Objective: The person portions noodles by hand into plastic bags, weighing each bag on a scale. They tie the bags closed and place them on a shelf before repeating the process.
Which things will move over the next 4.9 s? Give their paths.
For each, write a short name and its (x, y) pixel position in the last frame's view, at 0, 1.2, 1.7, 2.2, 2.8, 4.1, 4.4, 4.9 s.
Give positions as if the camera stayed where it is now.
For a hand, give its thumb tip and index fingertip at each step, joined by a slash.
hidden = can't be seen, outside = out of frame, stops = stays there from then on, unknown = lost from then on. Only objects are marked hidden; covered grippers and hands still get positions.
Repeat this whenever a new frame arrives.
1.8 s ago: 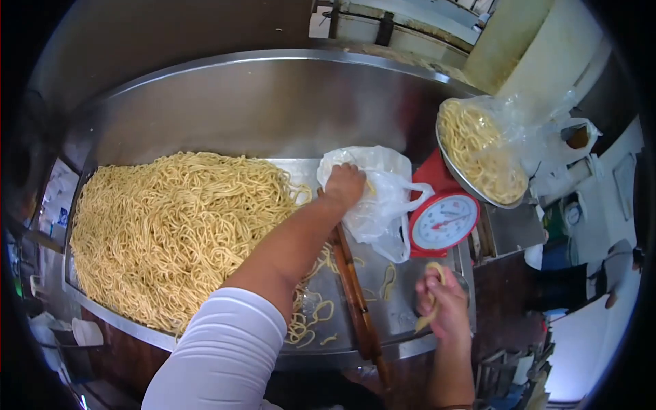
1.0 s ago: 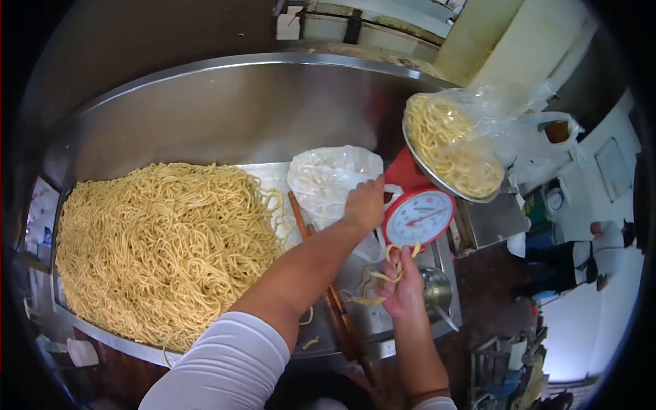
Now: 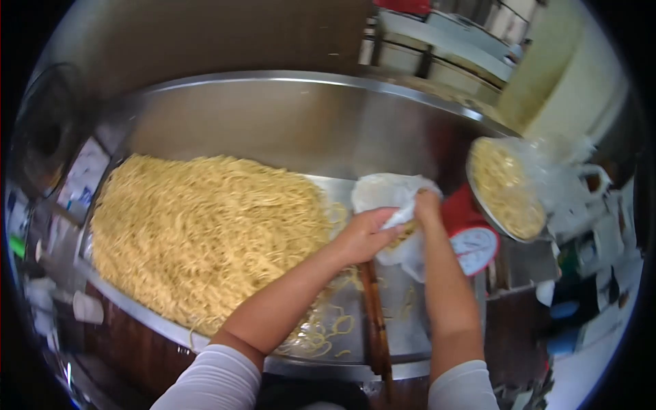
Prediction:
white plastic bag: (396, 213) (383, 224) (383, 224) (383, 224) (383, 224) (398, 222) (409, 223) (382, 226)
handful of yellow noodles: hidden (106, 221) (60, 193) (65, 201) (112, 238) hidden hidden hidden
few noodle scraps: hidden hidden hidden hidden hidden (475, 326) (444, 254) hidden
left hand: (402, 230)/(406, 216) (94, 199)/(92, 201) (40, 142)/(44, 147) (41, 139)/(47, 143) (105, 217)/(108, 217) (426, 250)/(420, 249) (408, 225)/(410, 222) (286, 228)/(283, 212)
right hand: (410, 195)/(409, 196) (254, 305)/(263, 295) (189, 337)/(188, 329) (175, 311)/(181, 312) (186, 320)/(196, 322) (516, 324)/(504, 328) (472, 255)/(463, 258) (412, 252)/(414, 241)

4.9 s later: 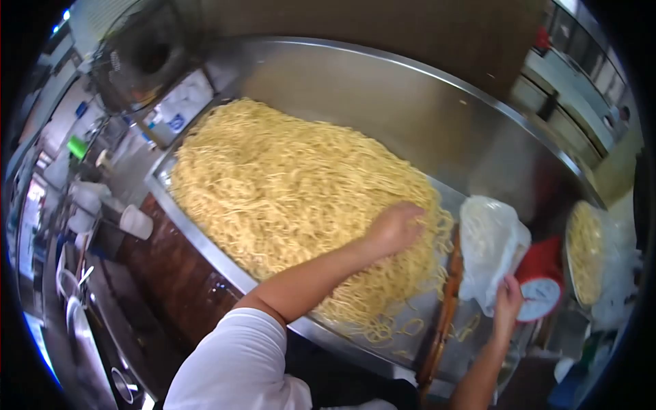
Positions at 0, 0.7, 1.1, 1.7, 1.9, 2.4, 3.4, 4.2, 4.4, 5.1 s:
handful of yellow noodles: hidden (218, 134) (214, 58) (271, 87) (285, 87) (277, 77) (387, 182) (520, 78) (501, 36) (359, 112)
left hand: (416, 222)/(417, 206) (213, 99)/(218, 95) outside outside outside outside (362, 269)/(380, 229) (235, 175)/(233, 178) (229, 180)/(227, 176) (391, 199)/(395, 166)
right hand: (500, 281)/(504, 272) (393, 242)/(400, 233) (178, 107)/(203, 78) (342, 251)/(348, 243) (375, 271)/(381, 264) (339, 217)/(370, 173) (373, 136)/(378, 118) outside outside (350, 88)/(339, 63)

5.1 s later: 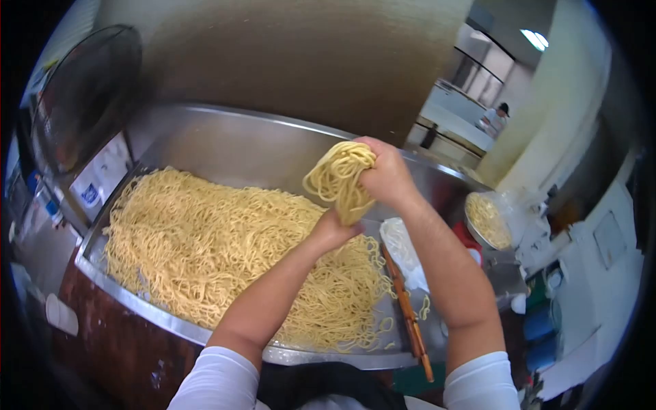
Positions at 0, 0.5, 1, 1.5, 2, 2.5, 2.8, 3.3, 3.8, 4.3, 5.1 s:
clear plastic bag of noodles: (492, 219) (492, 219) (493, 229) (489, 220) (495, 202) (440, 242) (377, 279) (327, 324) (332, 325) (325, 325) (330, 342)
handful of yellow noodles: (342, 178) (394, 272) (423, 305) (439, 307) (443, 315) (458, 295) (468, 280) (340, 305) hidden hidden hidden
left hand: (365, 228)/(354, 209) (394, 258)/(394, 246) (529, 196)/(524, 182) (520, 180)/(515, 179) (545, 131)/(545, 138) unknown
right hand: (354, 167)/(346, 151) (388, 272)/(384, 256) (415, 306)/(413, 295) (434, 304)/(431, 293) (437, 314)/(435, 300) unknown

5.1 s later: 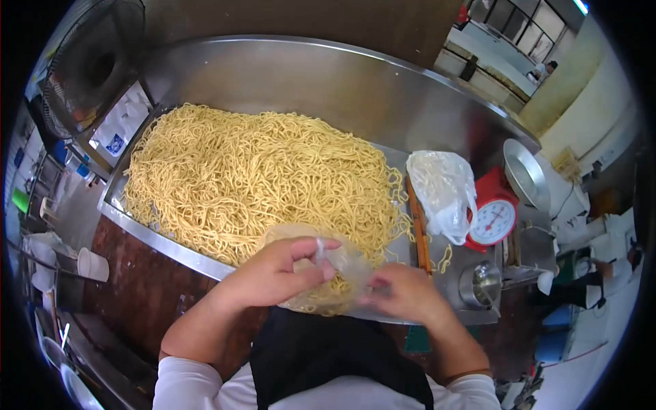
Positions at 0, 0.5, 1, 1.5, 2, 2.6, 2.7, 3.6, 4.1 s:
clear plastic bag of noodles: (326, 282) (303, 259) (272, 245) (366, 234) (550, 154) (542, 165) (543, 165) (542, 168) (535, 168)
left hand: (328, 267)/(334, 247) (315, 293)/(320, 251) (323, 308)/(323, 269) (245, 258)/(246, 232) (282, 254)/(278, 240) (332, 258)/(327, 244) (342, 258)/(336, 244) (344, 271)/(340, 257) (324, 283)/(319, 270)
right hand: (363, 296)/(381, 284) (338, 276)/(349, 275) (355, 283)/(350, 284) (497, 173)/(474, 159) unknown

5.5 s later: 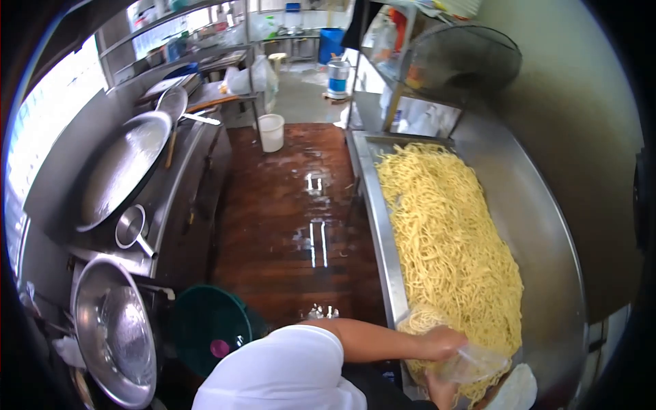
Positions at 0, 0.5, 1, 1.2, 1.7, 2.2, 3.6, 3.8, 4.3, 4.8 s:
clear plastic bag of noodles: (428, 333) (428, 340) (435, 345) (428, 341) (429, 344) (425, 343) (431, 348) stops
left hand: (455, 348)/(456, 344) (445, 337)/(446, 330) (474, 329)/(473, 322) (448, 343)/(459, 321) (447, 337)/(452, 327) (446, 342)/(455, 329) (449, 345)/(448, 341) (449, 343)/(446, 341) (445, 344)/(444, 341) (444, 339)/(449, 335)
right hand: (443, 365)/(454, 356) (444, 336)/(446, 334) (471, 322)/(471, 316) (476, 323)/(469, 329) (462, 347)/(456, 346) (441, 352)/(432, 350) (462, 348)/(460, 337) (444, 354)/(449, 350) (437, 362)/(438, 364) (459, 335)/(456, 338)

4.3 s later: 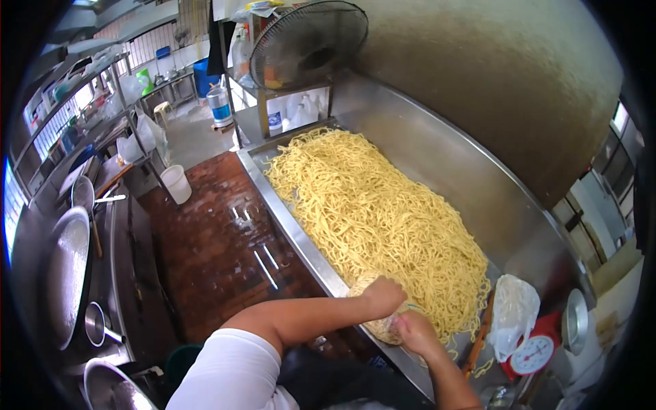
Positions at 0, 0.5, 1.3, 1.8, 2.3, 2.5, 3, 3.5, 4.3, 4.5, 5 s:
left hand: (392, 300)/(391, 298) (389, 296)/(393, 290) (390, 300)/(387, 302) (395, 300)/(393, 305) (395, 292)/(388, 294) (395, 294)/(395, 291) (395, 301)/(398, 292) (393, 302)/(396, 294) (380, 311)/(390, 292) (314, 323)/(318, 308) (290, 368)/(287, 358)
right hand: (393, 320)/(398, 321) (405, 286)/(403, 290) (396, 301)/(397, 299) (394, 301)/(396, 303) (393, 302)/(391, 306) (395, 305)/(392, 312) (412, 284)/(413, 292) (409, 295)/(402, 302) (428, 299)/(425, 296) (392, 308)/(404, 297) (383, 298)/(391, 290)

